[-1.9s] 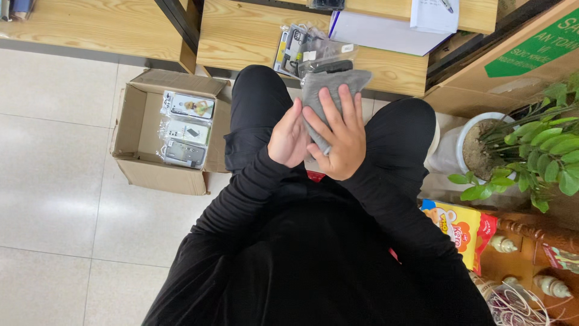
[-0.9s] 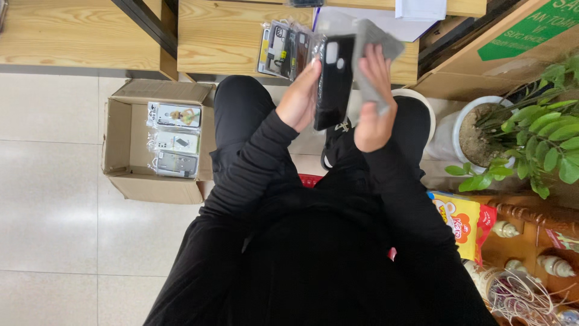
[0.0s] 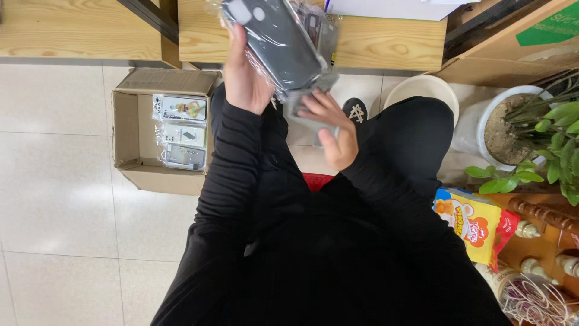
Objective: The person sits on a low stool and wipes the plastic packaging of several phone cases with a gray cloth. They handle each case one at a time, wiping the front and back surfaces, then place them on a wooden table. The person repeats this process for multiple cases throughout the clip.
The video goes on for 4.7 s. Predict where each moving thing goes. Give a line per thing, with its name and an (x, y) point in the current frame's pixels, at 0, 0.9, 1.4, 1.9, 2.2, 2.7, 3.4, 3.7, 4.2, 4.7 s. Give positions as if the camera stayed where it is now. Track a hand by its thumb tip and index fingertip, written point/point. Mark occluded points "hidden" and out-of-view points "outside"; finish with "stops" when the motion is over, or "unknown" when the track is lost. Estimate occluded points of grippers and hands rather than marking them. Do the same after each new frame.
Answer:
gray cloth: (310, 104) (351, 88) (335, 98) (367, 74) (381, 62) (348, 91) (377, 62) (351, 73) (350, 84) (349, 82)
black phone case in clear plastic sleeve: (274, 38) (308, 48) (292, 38) (317, 53) (327, 57) (299, 44) (322, 63) (321, 65) (301, 55) (325, 74)
left hand: (238, 29)/(258, 5) (325, 76)/(331, 71) (312, 67)/(311, 74) (332, 85)/(339, 83) (338, 93)/(341, 100) (320, 71)/(323, 57) (324, 84)/(330, 65) (329, 89)/(330, 83) (306, 71)/(297, 38) (324, 91)/(327, 56)
right hand: (321, 132)/(299, 117) (370, 82)/(356, 68) (350, 99)/(346, 89) (391, 78)/(369, 58) (414, 68)/(388, 45) (369, 92)/(353, 78) (398, 76)/(393, 64) (351, 80)/(350, 56) (373, 75)/(364, 86) (348, 79)/(343, 65)

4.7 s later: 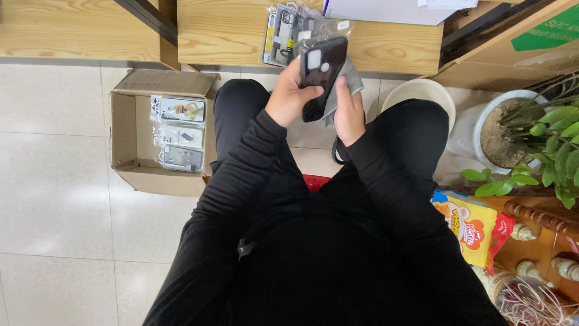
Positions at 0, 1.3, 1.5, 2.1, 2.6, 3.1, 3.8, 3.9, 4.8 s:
gray cloth: (346, 84) (372, 72) (369, 72) (335, 68) (359, 70) (332, 71) (341, 73) (344, 71) (332, 75)
black phone case in clear plastic sleeve: (322, 76) (328, 112) (328, 112) (323, 111) (327, 116) (319, 118) (317, 123) (318, 122) (314, 124)
left hand: (322, 93)/(324, 58) (325, 114)/(345, 76) (324, 118)/(348, 76) (327, 109)/(340, 86) (324, 120)/(342, 65) (327, 111)/(336, 96) (323, 123)/(328, 104) (322, 121)/(332, 99) (318, 119)/(324, 108)
right hand: (345, 81)/(340, 68) (360, 73)/(369, 68) (358, 74)/(367, 67) (321, 109)/(314, 76) (369, 72)/(359, 64) (322, 107)/(314, 76) (330, 103)/(321, 75) (337, 93)/(332, 69) (328, 110)/(311, 86)

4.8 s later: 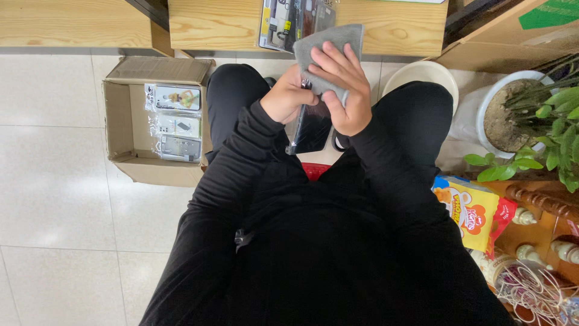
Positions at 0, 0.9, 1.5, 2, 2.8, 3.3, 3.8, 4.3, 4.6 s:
gray cloth: (331, 57) (367, 54) (344, 51) (374, 55) (333, 58) (361, 63) (331, 58) (357, 66) (340, 77)
black phone case in clear plastic sleeve: (313, 110) (315, 101) (314, 109) (316, 100) (318, 104) (326, 104) (316, 113) (316, 95) (305, 84)
left hand: (318, 105)/(324, 94) (311, 96)/(331, 64) (318, 104)/(329, 49) (310, 92)/(329, 45) (330, 97)/(336, 42) (322, 106)/(341, 49) (320, 109)/(334, 96) (310, 65)/(312, 31) (294, 51)/(295, 26)
right hand: (328, 95)/(310, 70) (383, 69)/(375, 74) (342, 83)/(337, 55) (394, 64)/(385, 61) (327, 91)/(330, 56) (374, 57)/(356, 61) (325, 97)/(305, 69) (364, 82)/(356, 55) (337, 97)/(333, 69)

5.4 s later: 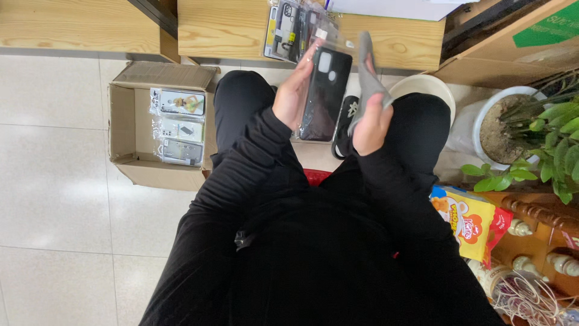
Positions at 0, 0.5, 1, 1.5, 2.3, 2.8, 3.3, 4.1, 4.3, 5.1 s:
gray cloth: (369, 81) (320, 90) (322, 116) (358, 15) (308, 43) (381, 5) outside (360, 30) outside (303, 50)
black phone case in clear plastic sleeve: (324, 92) (319, 83) (282, 58) (339, 45) outside (327, 24) (324, 40) (304, 15) (334, 46) (289, 3)
left hand: (311, 66)/(323, 45) (297, 60)/(322, 59) (256, 34)/(266, 10) (335, 2)/outside outside outside (336, 6)/(345, 14) outside/(316, 5) outside outside
right hand: (379, 101)/(367, 68) (303, 128)/(298, 101) (350, 114)/(332, 114) (350, 36)/outside (311, 69)/(293, 51) (411, 11)/outside (353, 41)/(330, 10) (412, 26)/(375, 9) (378, 27)/outside (326, 86)/(289, 68)

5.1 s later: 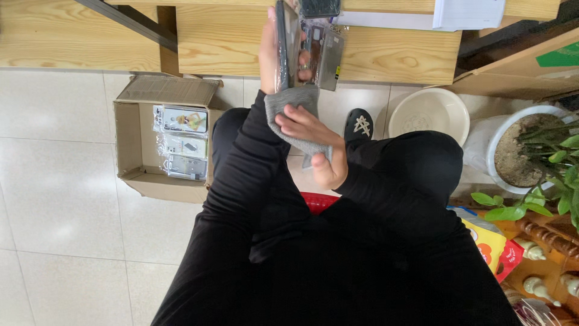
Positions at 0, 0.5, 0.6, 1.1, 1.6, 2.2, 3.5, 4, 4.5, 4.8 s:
gray cloth: (297, 118) (321, 96) (307, 104) (368, 53) (394, 48) (380, 67) (402, 50) (385, 69) (378, 46) (400, 49)
black phone case in clear plastic sleeve: (286, 50) (297, 43) (307, 45) (339, 81) (346, 79) (333, 52) (374, 79) (315, 43) (348, 47) (351, 66)
left hand: (269, 17)/(303, 38) (256, 18)/(310, 14) (270, 26)/(325, 10) (330, 64)/(354, 52) (349, 84)/(369, 38) (322, 48)/(324, 23) (370, 89)/(381, 52) (306, 54)/(291, 6) (334, 67)/(331, 22) (336, 92)/(345, 34)
right hand: (320, 161)/(283, 132) (328, 155)/(304, 106) (299, 154)/(278, 114) (342, 107)/(337, 56) (436, 49)/(418, 43) (413, 41)/(380, 37) (415, 40)/outside (388, 100)/(390, 51) (362, 78)/(370, 33) (405, 58)/(406, 11)

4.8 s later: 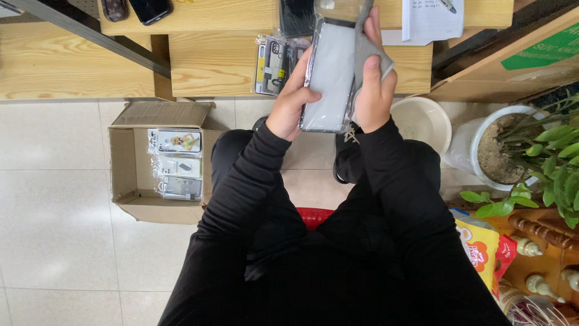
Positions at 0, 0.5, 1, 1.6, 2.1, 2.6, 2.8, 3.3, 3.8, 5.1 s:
gray cloth: (369, 56) (328, 76) (336, 79) (371, 55) (328, 79) (383, 52) (388, 47) (330, 64) (325, 68) (333, 74)
black phone case in clear plastic sleeve: (328, 75) (266, 46) (312, 61) (321, 69) (328, 76) (350, 102) (336, 95) (318, 91) (314, 93) (318, 113)
left hand: (317, 99)/(321, 48) (268, 65)/(261, 41) (313, 88)/(312, 51) (302, 65)/(326, 55) (300, 79)/(318, 59) (341, 99)/(358, 77) (334, 92)/(335, 68) (320, 87)/(323, 52) (313, 93)/(327, 77) (318, 104)/(333, 68)
right hand: (373, 63)/(371, 24) (329, 104)/(323, 73) (328, 88)/(337, 51) (394, 63)/(388, 29) (304, 120)/(308, 76) (404, 52)/(391, 24) (416, 50)/(403, 53) (319, 110)/(309, 74) (322, 107)/(307, 72) (313, 112)/(303, 83)

